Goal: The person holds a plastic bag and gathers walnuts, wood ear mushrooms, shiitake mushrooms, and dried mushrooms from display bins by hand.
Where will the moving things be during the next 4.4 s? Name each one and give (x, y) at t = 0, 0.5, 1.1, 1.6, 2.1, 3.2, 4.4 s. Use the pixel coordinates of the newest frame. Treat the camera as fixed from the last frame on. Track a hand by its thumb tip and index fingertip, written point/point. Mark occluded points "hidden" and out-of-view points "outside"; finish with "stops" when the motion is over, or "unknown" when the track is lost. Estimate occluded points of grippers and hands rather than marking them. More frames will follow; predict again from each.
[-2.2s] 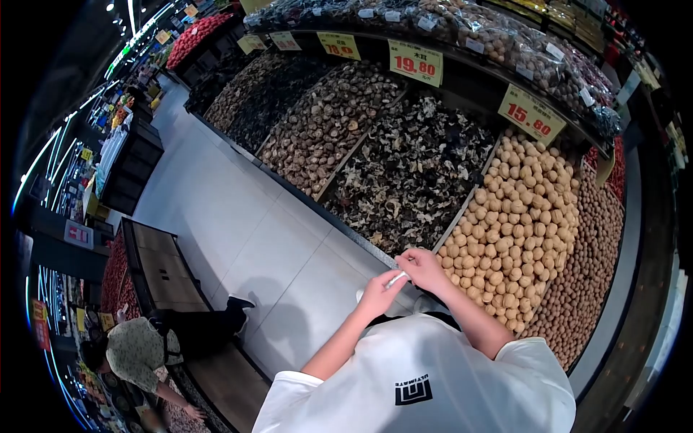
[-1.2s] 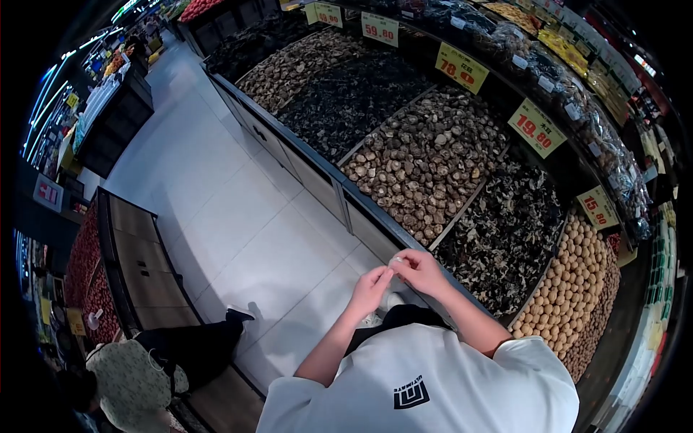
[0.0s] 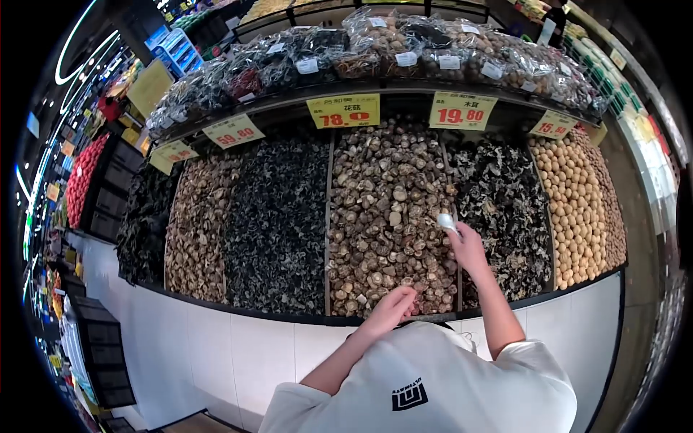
rolled-up white plastic bag: (446, 222) (418, 190) (429, 185) (399, 195) (409, 245) (421, 218) (359, 256)
left hand: (410, 294)/(417, 294) (380, 294)/(386, 294) (382, 297)/(386, 297) (379, 296)/(384, 295) (378, 301)/(382, 300) (383, 312)/(387, 310) (372, 309)/(377, 308)
right hand: (450, 231)/(452, 229) (422, 200)/(428, 197) (432, 192)/(437, 189) (410, 206)/(411, 199) (418, 253)/(424, 246) (430, 225)/(435, 222) (369, 264)/(374, 260)

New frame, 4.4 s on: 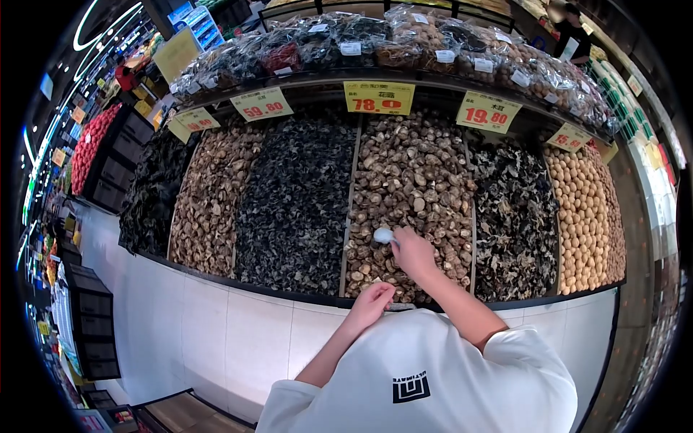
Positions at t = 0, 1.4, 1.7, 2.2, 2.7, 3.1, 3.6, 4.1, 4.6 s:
rolled-up white plastic bag: (384, 236) (364, 248) (341, 259) (379, 259) (433, 236) (456, 243) (430, 234) (447, 224) (477, 266)
left hand: (392, 291)/(396, 290) (375, 298)/(378, 301) (369, 303)/(372, 306) (366, 311)/(367, 315) (377, 304)/(380, 307) (391, 305)/(394, 308) (410, 297)/(410, 299) (419, 298)/(419, 300) (416, 295)/(416, 297)
right hand: (394, 244)/(398, 241) (374, 255)/(378, 251) (354, 266)/(357, 260) (387, 269)/(392, 263) (440, 245)/(446, 243) (462, 254)/(469, 251) (437, 242)/(442, 237) (455, 233)/(460, 230) (481, 275)/(486, 274)

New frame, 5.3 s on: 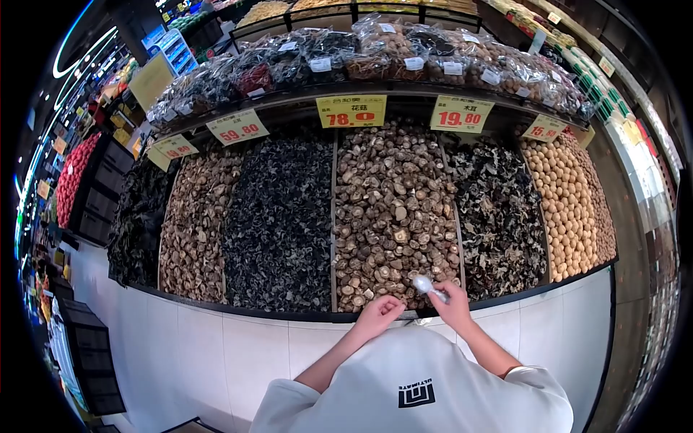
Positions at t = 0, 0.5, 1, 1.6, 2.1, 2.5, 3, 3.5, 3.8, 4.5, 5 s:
rolled-up white plastic bag: (424, 285) (355, 310) (336, 316) (309, 315) (227, 279) (231, 242) (239, 235) (312, 185) (302, 194) (227, 240) (211, 282)
left hand: (402, 309)/(402, 306) (360, 305)/(361, 308) (332, 308)/(335, 315) (301, 306)/(306, 308) (222, 286)/(226, 278) (217, 289)/(218, 284) (223, 282)/(224, 278) (225, 276)/(226, 274) (225, 276)/(226, 274) (227, 292)/(228, 291) (219, 300)/(223, 299)
right hand: (431, 295)/(434, 290) (364, 320)/(367, 313) (348, 322)/(345, 313) (321, 310)/(320, 316) (233, 287)/(236, 292) (235, 251)/(243, 251) (245, 245)/(252, 246) (312, 197)/(321, 199) (300, 208)/(309, 210) (230, 253)/(237, 251) (215, 292)/(222, 291)

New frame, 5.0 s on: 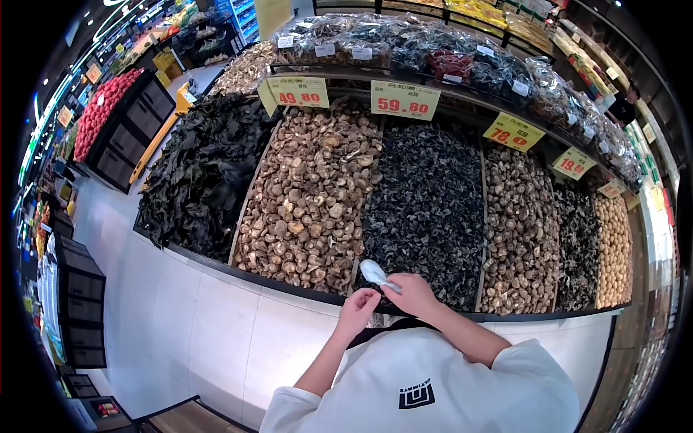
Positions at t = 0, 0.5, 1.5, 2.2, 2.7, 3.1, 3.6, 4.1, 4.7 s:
rolled-up white plastic bag: (374, 273) (403, 256) (374, 164) (378, 175) (385, 179) (385, 203) (379, 247) (372, 242) (371, 241)
left hand: (379, 296)/(380, 295) (400, 309)/(399, 309) (320, 272)/(321, 272) (336, 279)/(336, 279) (348, 275)/(348, 276) (361, 225)/(357, 215) (376, 188)/(374, 175) (365, 171)/(359, 162) (345, 194)/(345, 182)
right hand: (384, 287)/(389, 285) (414, 271)/(416, 268) (387, 167)/(389, 164) (393, 179)/(393, 177) (399, 182)/(402, 179) (394, 216)/(401, 215) (389, 263)/(391, 259) (382, 256)/(384, 252) (380, 257)/(384, 253)

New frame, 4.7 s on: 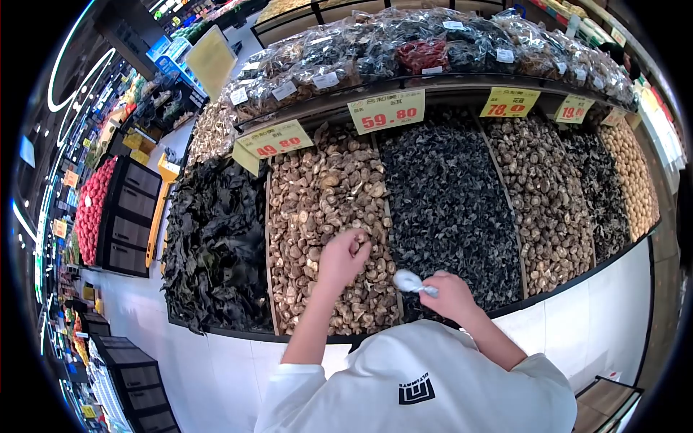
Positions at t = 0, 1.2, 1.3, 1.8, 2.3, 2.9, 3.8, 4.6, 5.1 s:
rolled-up white plastic bag: (409, 281) (379, 233) (380, 236) (397, 267) (369, 245) (332, 285) (347, 296) (343, 292) (340, 302)
left hand: (368, 247)/(362, 233) (384, 321)/(384, 316) (381, 321)/(381, 316) (376, 322)/(376, 316) (368, 319)/(370, 315) (341, 290)/(347, 296) (352, 303)/(358, 314) (347, 300)/(355, 304) (334, 311)/(340, 312)
right hand: (423, 295)/(425, 288) (392, 245)/(399, 241) (391, 248)/(397, 244) (405, 282)/(411, 277) (379, 259)/(384, 255) (370, 262)/(373, 257) (371, 268)/(369, 259) (366, 306)/(365, 306) (349, 280)/(344, 269)

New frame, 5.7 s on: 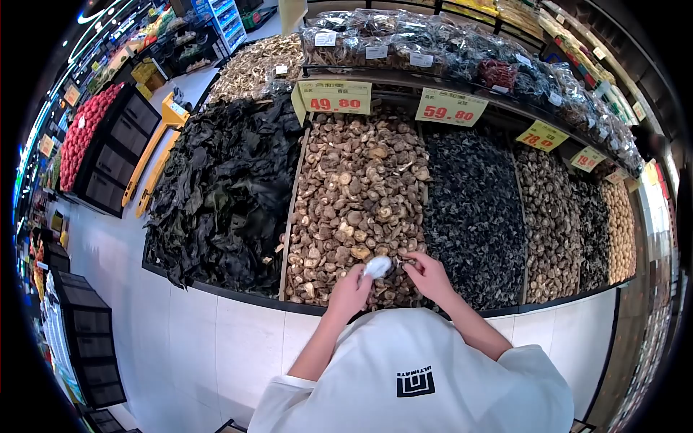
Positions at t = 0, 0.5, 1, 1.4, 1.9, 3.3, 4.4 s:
rolled-up white plastic bag: (377, 267) (370, 226) (386, 265) (395, 285) (395, 289) (395, 302) (345, 269)
left hand: (371, 277)/(367, 271) (369, 235)/(361, 219) (378, 274)/(378, 263) (386, 292)/(387, 283) (387, 296)/(386, 287) (394, 310)/(392, 319) (339, 278)/(337, 283)
right hand: (405, 269)/(406, 258) (404, 287)/(403, 278) (408, 282)/(408, 268) (411, 227)/(411, 210) (414, 248)/(415, 233) (408, 282)/(404, 274) (386, 259)/(400, 235)

